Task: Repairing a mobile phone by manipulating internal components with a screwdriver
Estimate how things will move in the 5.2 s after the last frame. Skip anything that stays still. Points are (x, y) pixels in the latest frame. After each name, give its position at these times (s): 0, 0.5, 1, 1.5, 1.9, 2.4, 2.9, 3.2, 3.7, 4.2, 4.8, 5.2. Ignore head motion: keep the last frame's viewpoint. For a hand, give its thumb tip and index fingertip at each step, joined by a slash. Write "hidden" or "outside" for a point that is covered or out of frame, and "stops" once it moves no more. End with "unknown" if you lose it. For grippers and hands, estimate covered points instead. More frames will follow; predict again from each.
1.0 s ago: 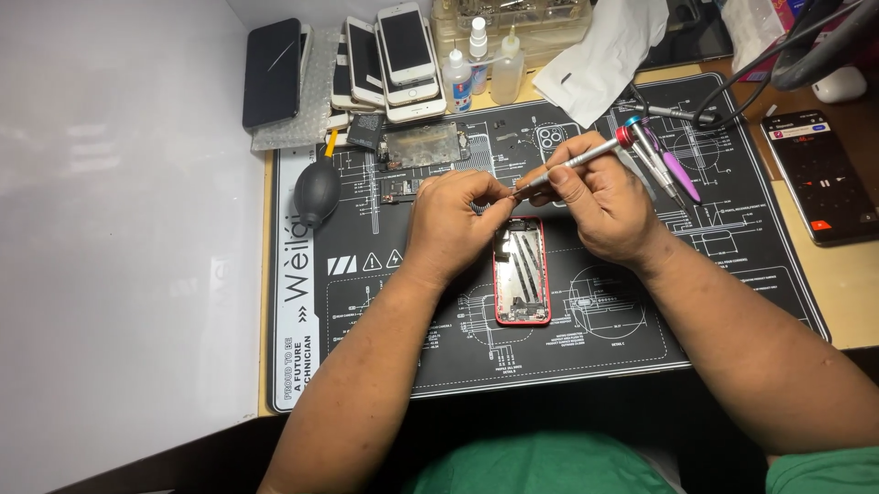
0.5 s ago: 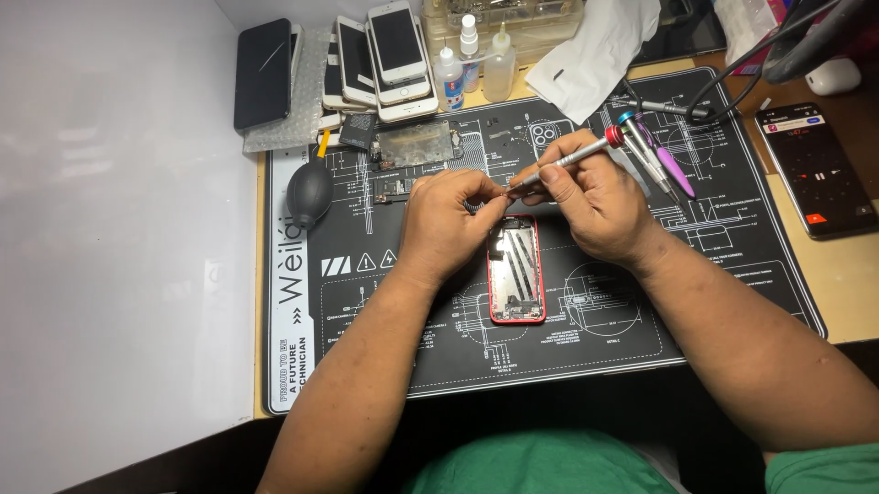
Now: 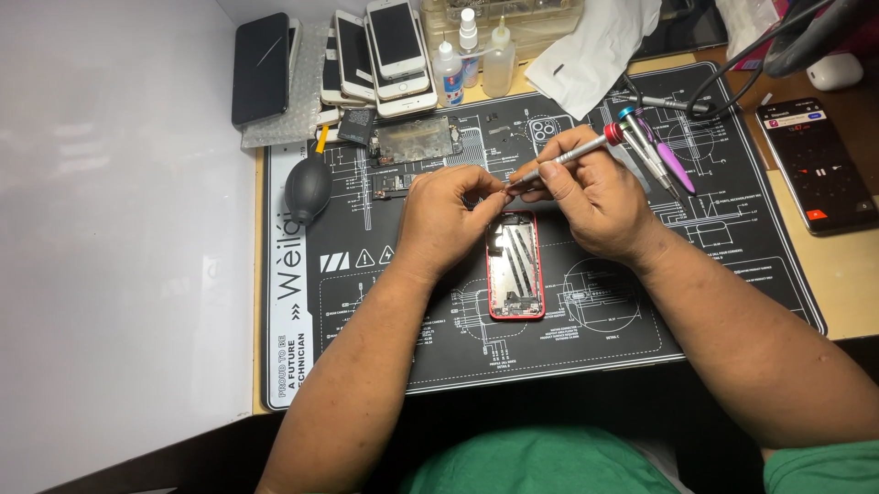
silver precision screwdriver with red cap: (564, 158) (554, 172) (546, 179) (527, 193) (525, 180) (522, 184) (524, 181) (525, 179) (532, 171) (531, 159) (528, 162) (535, 163)
left hand: (506, 196)/(502, 191) (498, 217)/(497, 211) (501, 220)/(496, 217) (502, 220)/(496, 217) (502, 220)/(497, 216) (499, 218)/(497, 215) (448, 164)/(450, 168) (461, 171)/(464, 173) (462, 171)/(463, 176) (464, 173)/(466, 174) (467, 183)/(470, 177) (482, 200)/(482, 189)
right hand: (543, 163)/(540, 162) (531, 182)/(531, 182) (529, 186)/(527, 183) (515, 200)/(520, 196) (517, 203)/(518, 138) (520, 186)/(511, 146) (519, 183)/(510, 143) (523, 178)/(513, 140) (526, 189)/(559, 98) (514, 171)/(510, 160) (512, 173)/(505, 162) (518, 172)/(518, 163)

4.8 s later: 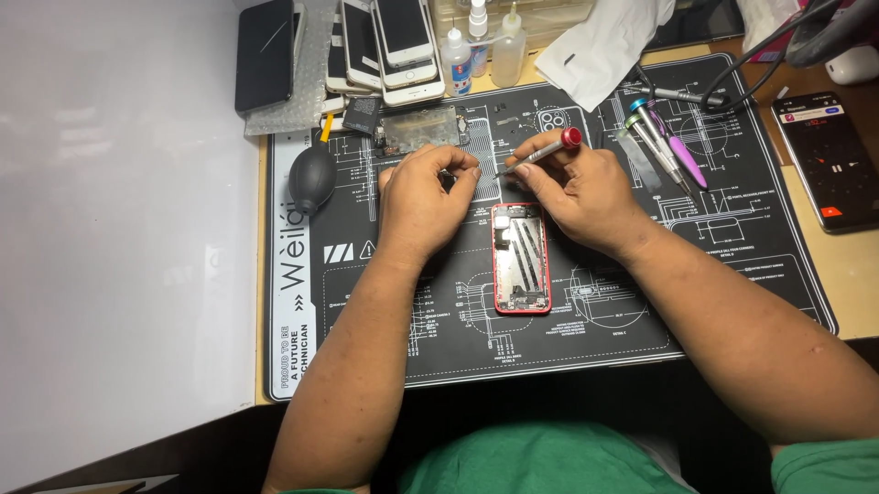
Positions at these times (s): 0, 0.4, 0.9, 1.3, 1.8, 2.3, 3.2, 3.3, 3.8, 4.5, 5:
silver precision screwdriver with red cap: (538, 154) (546, 154) (546, 155) (549, 154) (553, 157) (548, 172) (544, 177) (543, 177) (523, 180) (515, 177) (517, 177)
left hand: (475, 174)/(478, 168) (490, 192)/(491, 180) (489, 188)/(494, 184) (492, 187)/(495, 182) (490, 194)/(492, 183) (499, 213)/(499, 205) stops
right hand: (522, 164)/(515, 153) (529, 164)/(528, 154) (528, 164)/(528, 154) (528, 163)/(528, 154) (531, 170)/(531, 160) (531, 188)/(526, 179) (530, 193)/(526, 181) (529, 194)/(525, 183) (516, 196)/(517, 161) (513, 179)/(506, 138) (518, 173)/(512, 133)

